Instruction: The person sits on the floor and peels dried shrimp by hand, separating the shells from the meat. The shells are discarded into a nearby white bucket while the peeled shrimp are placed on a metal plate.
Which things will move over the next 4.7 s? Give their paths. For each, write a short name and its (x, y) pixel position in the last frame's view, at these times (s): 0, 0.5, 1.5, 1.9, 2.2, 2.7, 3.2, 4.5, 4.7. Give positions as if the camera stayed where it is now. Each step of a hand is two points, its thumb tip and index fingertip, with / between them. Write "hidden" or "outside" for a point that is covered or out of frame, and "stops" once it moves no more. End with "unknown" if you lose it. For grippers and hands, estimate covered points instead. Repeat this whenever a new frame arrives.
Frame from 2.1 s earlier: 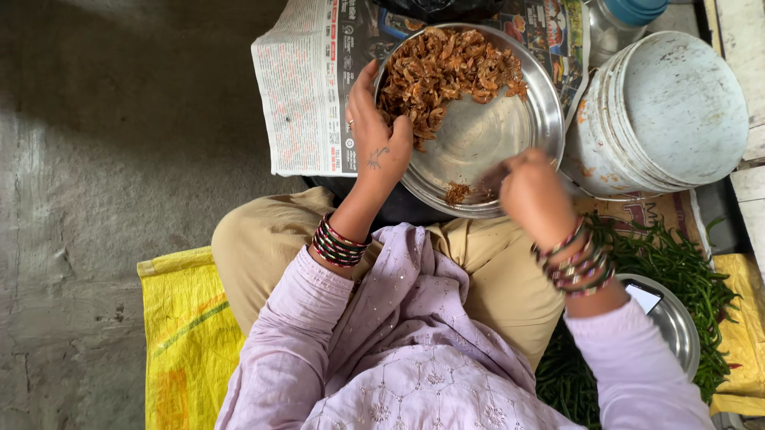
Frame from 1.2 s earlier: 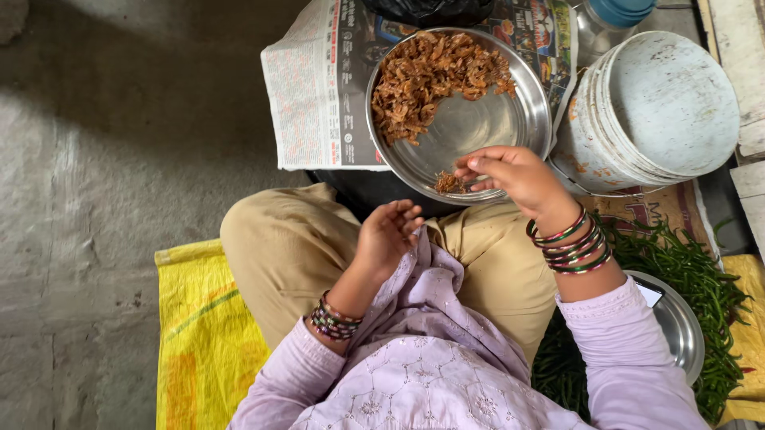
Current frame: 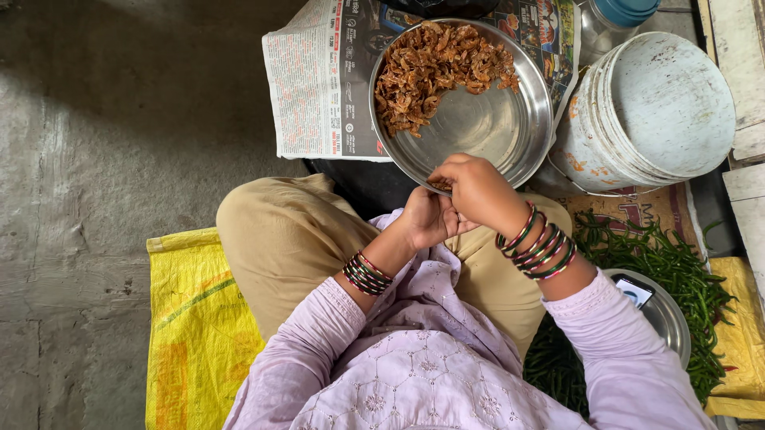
small clump of shrimp shell scraps: (441, 185) (438, 212) (436, 215) (434, 213) (435, 216) (437, 219) (435, 223) hidden hidden
left hand: (447, 181)/(480, 187) (447, 187)/(478, 190) (447, 191)/(478, 191) (440, 189)/(445, 198) (441, 194)/(451, 200) (443, 194)/(455, 200) (446, 195)/(464, 197) (674, 68)/(731, 79) outside
right hand: (451, 180)/(434, 178) (464, 194)/(452, 188) (485, 171)/(465, 164) (460, 199)/(443, 179) (450, 188)/(428, 180) (462, 186)/(435, 173) (469, 204)/(451, 186) (701, 297)/(693, 271) (690, 302)/(684, 279)

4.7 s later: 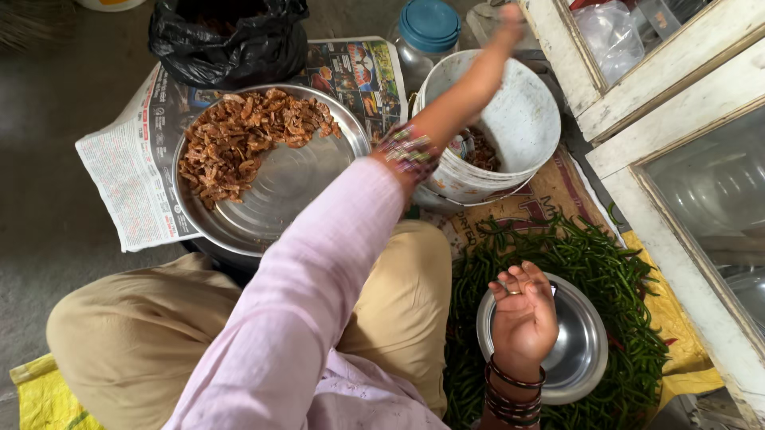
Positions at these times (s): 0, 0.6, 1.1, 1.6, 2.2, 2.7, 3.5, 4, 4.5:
left hand: (512, 21)/(529, 15) (541, 81)/(520, 24) (221, 106)/(207, 103) (112, 183)/(85, 177) (125, 172)/(102, 157) (141, 178)/(133, 163) (119, 180)/(127, 166) (124, 178)/(119, 164) (117, 179)/(109, 164)
right hand: (535, 287)/(528, 264) (514, 287)/(516, 263) (450, 262)/(437, 240) (316, 237)/(306, 223) (312, 247)/(281, 237) (282, 242)/(247, 234) (229, 189)/(213, 187) (206, 16)/outside (249, 33)/(225, 11)

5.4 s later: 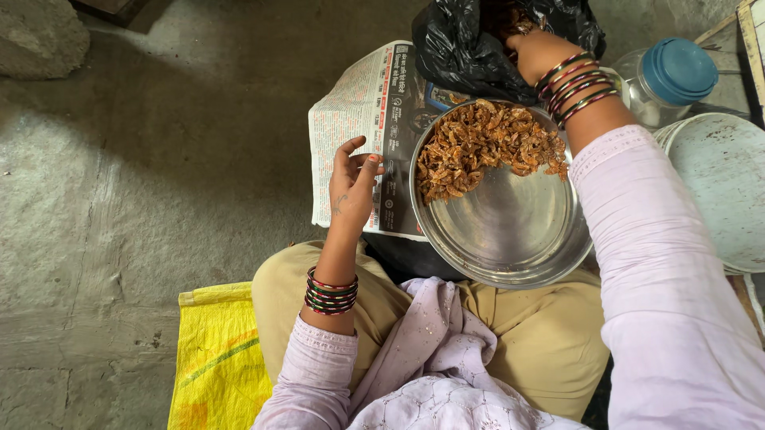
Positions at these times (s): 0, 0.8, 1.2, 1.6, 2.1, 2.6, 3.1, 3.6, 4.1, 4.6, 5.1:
handful of dried shrimp: (519, 26) (546, 14) (596, 35) (547, 224) (537, 221) (531, 211) stops
single dried shrimp: hidden hidden hidden hidden hidden (535, 230) (507, 238) (501, 254) (487, 221) (463, 215) (445, 223)
left hand: (375, 157)/(363, 139) (375, 156)/(362, 140) (376, 157)/(363, 138) (382, 159)/(370, 141) (386, 159)/(373, 141) (441, 189)/(437, 168) (503, 246)/(501, 237) (493, 256)/(494, 249) (472, 231)/(473, 223) (457, 226)/(452, 221) (442, 233)/(436, 226)
right hand: (531, 65)/(508, 41) (537, 12)/(536, 8) (628, 17)/outside (550, 236)/(545, 206) (581, 213)/(561, 202) (527, 239)/(538, 224) (520, 243)/(516, 229) (504, 264)/(514, 243) (593, 238)/(602, 209) (618, 248)/(635, 220) (570, 227)/(585, 219)

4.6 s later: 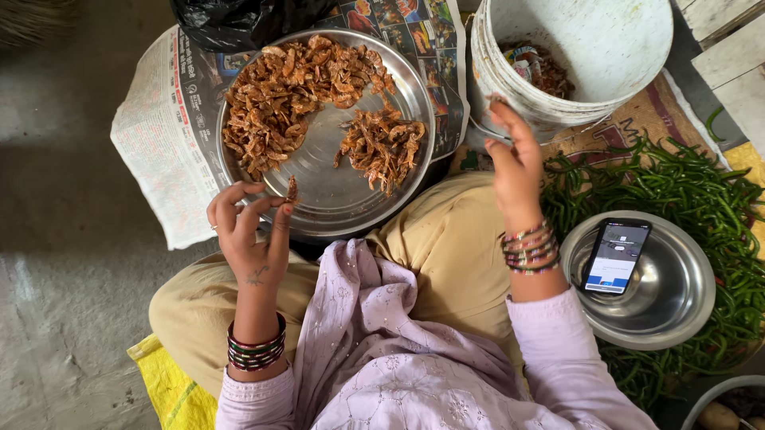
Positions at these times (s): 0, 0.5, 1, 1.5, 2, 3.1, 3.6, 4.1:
single dried shrimp: (290, 191) (283, 205) (281, 201) (252, 200) (228, 201) (195, 180) (206, 172) (193, 181)
left hand: (290, 204)/(279, 203) (284, 217)/(273, 213) (284, 203)/(276, 211) (261, 200)/(254, 207) (217, 204)/(218, 212) (196, 188)/(191, 190) (212, 179)/(205, 179) (200, 193)/(195, 196)
right hand: (488, 141)/(491, 104) (444, 138)/(461, 120) (426, 147)/(437, 136) (425, 146)/(432, 131) (499, 158)/(495, 139) (476, 171)/(473, 152) stops

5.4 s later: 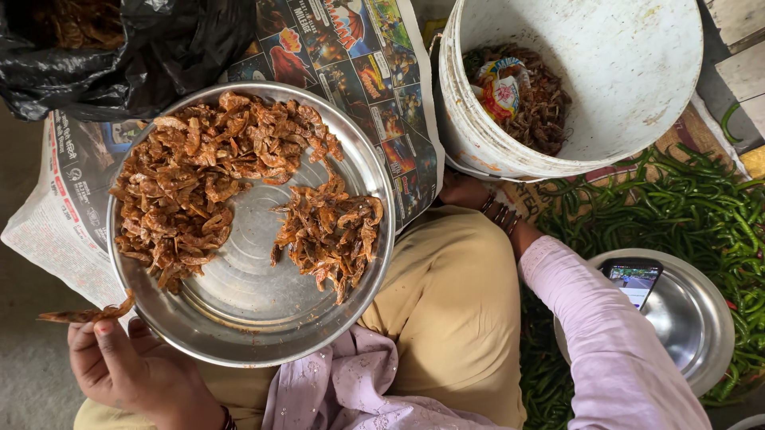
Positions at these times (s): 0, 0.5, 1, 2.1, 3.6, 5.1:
single dried shrimp: (93, 314) (88, 316) (90, 318) (93, 320) hidden (224, 382)
left hand: (99, 327)/(99, 326) (99, 334)/(99, 335) (97, 333)/(96, 331) (100, 334)/(106, 340) (40, 389)/(22, 392) (238, 375)/(235, 358)
right hand: (441, 185)/(434, 170) (447, 187)/(440, 168) (452, 205)/(441, 179) (457, 206)/(445, 185) (644, 138)/(661, 120) (211, 412)/(226, 399)

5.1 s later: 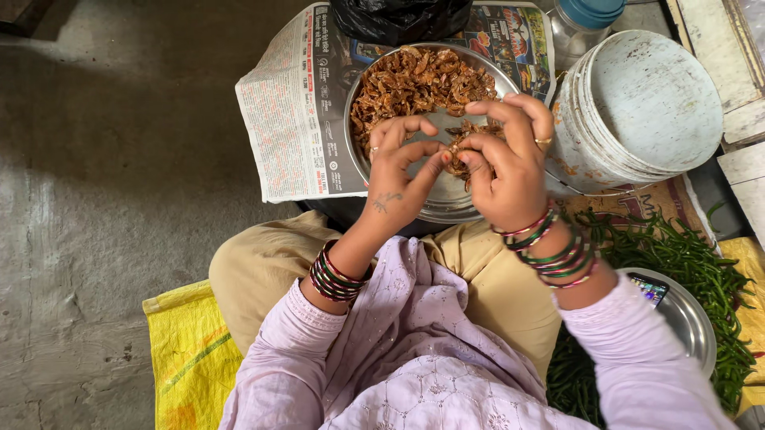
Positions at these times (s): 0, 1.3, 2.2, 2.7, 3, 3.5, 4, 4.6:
single dried shrimp: (452, 150) (453, 164) (448, 167) (448, 168) (441, 159) (452, 168) (390, 125) hidden
left hand: (447, 159)/(443, 153) (447, 166)/(443, 159) (443, 168)/(438, 165) (443, 167)/(441, 164) (438, 161)/(437, 156) (447, 172)/(445, 166) (387, 132)/(386, 125) (399, 139)/(394, 127)
right hand: (460, 148)/(468, 146) (464, 173)/(473, 152) (466, 171)/(467, 165) (457, 185)/(460, 179) (472, 168)/(469, 167) (459, 176)/(460, 171) (672, 110)/(669, 106) (645, 116)/(650, 104)

